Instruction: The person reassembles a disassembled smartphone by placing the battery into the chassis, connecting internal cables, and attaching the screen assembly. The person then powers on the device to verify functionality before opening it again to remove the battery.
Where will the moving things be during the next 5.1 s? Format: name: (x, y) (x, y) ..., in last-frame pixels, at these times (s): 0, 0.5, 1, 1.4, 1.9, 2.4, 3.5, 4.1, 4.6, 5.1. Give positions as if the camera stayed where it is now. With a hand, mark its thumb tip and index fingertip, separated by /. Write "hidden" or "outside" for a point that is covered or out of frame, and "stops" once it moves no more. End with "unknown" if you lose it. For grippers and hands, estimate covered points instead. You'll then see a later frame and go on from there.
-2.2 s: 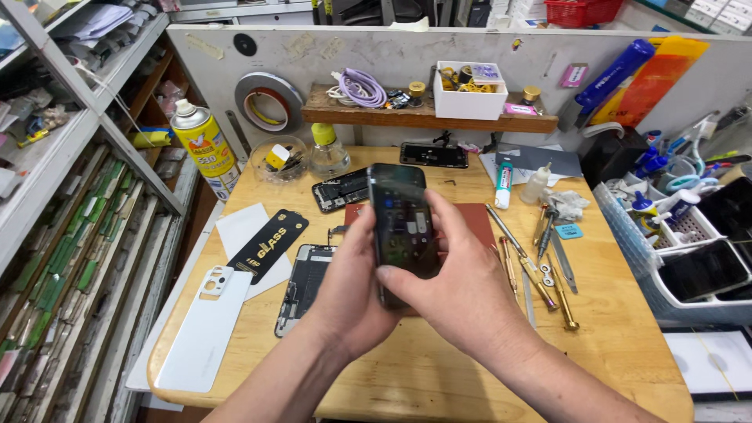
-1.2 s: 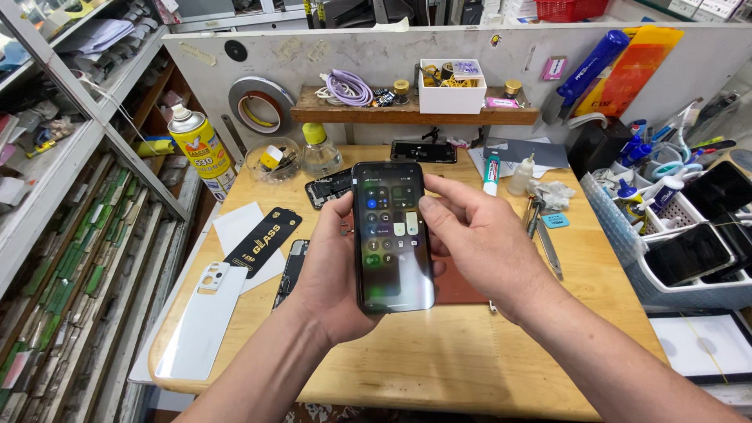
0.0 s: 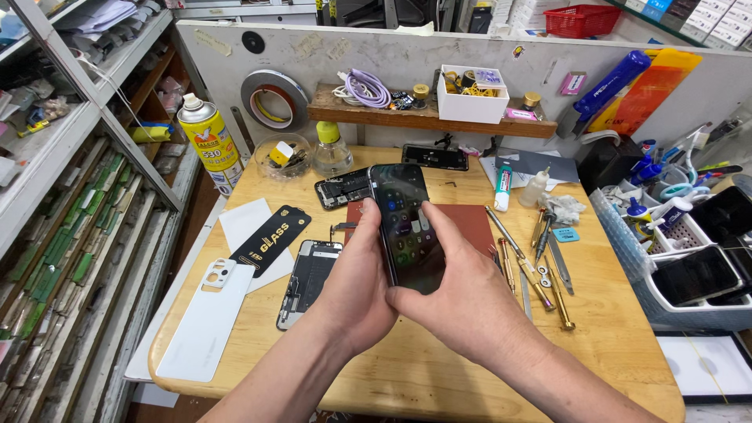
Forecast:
black smartphone with hinged-open screen: (407, 228) (413, 251) (406, 246) (398, 248) (418, 248) (416, 255) (413, 264) (413, 258) stops
black phone battery: hidden hidden hidden (394, 261) (414, 266) (412, 274) stops
left hand: (368, 201)/(424, 209) (385, 231)/(424, 242) (378, 227)/(413, 238) (371, 229)/(403, 235) (390, 261)/(400, 258) (375, 277)/(389, 296) (376, 198)/(379, 209) (366, 249)/(367, 255) (375, 261)/(347, 225) (390, 290)/(390, 219)
right hand: (388, 294)/(429, 200) (404, 308)/(422, 244) (400, 295)/(409, 254) (422, 278)/(405, 249) (451, 222)/(435, 224) (450, 229)/(434, 226) (447, 295)/(436, 266) (427, 288)/(431, 219) (435, 293)/(428, 224) (443, 283)/(419, 226)

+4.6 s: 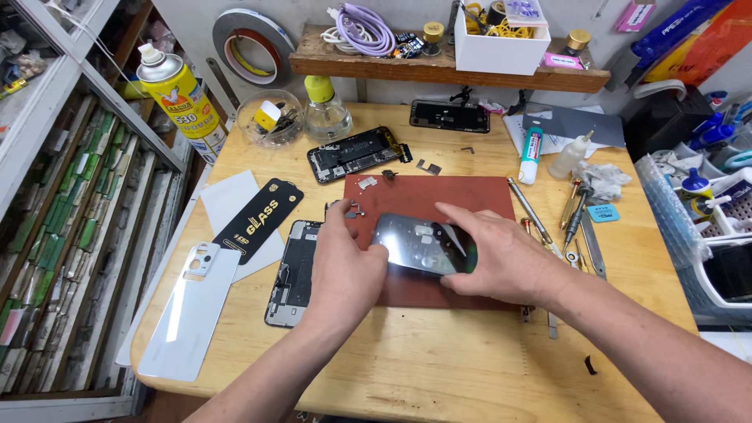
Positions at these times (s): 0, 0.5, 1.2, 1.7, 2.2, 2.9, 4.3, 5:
black smartphone with hinged-open screen: (423, 246) (430, 243) (425, 232) (429, 233) (422, 227) (417, 223) (417, 228) (428, 228)
left hand: (378, 245)/(346, 201) (395, 278)/(396, 195) (390, 191)/(391, 207) (403, 216)/(405, 212) (400, 195)/(402, 198) (396, 178)/(406, 199) (394, 176)/(408, 191) (393, 176)/(405, 189)
right hand: (447, 284)/(441, 200) (457, 270)/(431, 202) (493, 208)/(496, 207) (473, 253)/(478, 224) (448, 227)/(458, 201) (444, 233)/(436, 208) (445, 234)/(432, 211) (478, 223)/(477, 200)

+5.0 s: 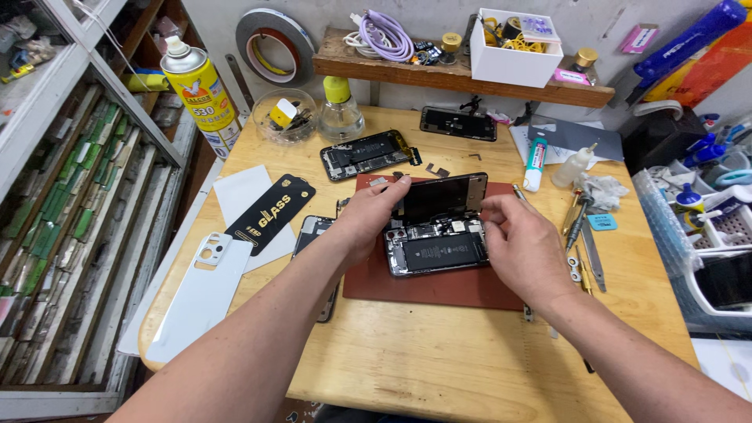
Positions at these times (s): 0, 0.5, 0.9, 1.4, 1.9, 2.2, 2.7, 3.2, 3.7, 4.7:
black smartphone with hinged-open screen: (436, 229) (426, 225) (423, 225) (435, 226) (434, 229) (435, 230) (424, 228) (421, 228) (409, 228) (415, 227)
black phone battery: (441, 253) (416, 249) (415, 242) (522, 216) (634, 289) (629, 295) stops
right hand: (486, 226)/(486, 205) (402, 264)/(444, 232) (408, 253)/(444, 230) (563, 195)/(549, 191) (646, 256)/(635, 259) (553, 229)/(548, 224) (447, 233)/(443, 229) (442, 232)/(435, 224) (434, 236)/(424, 225) (439, 242)/(422, 223)

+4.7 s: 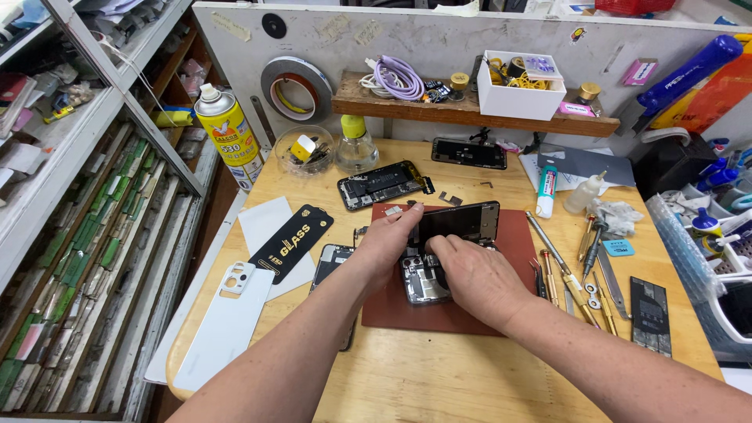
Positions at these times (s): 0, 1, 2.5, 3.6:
right hand: (454, 268)/(437, 250) (464, 251)/(463, 232) (461, 258)/(462, 255) (458, 263)/(461, 255)

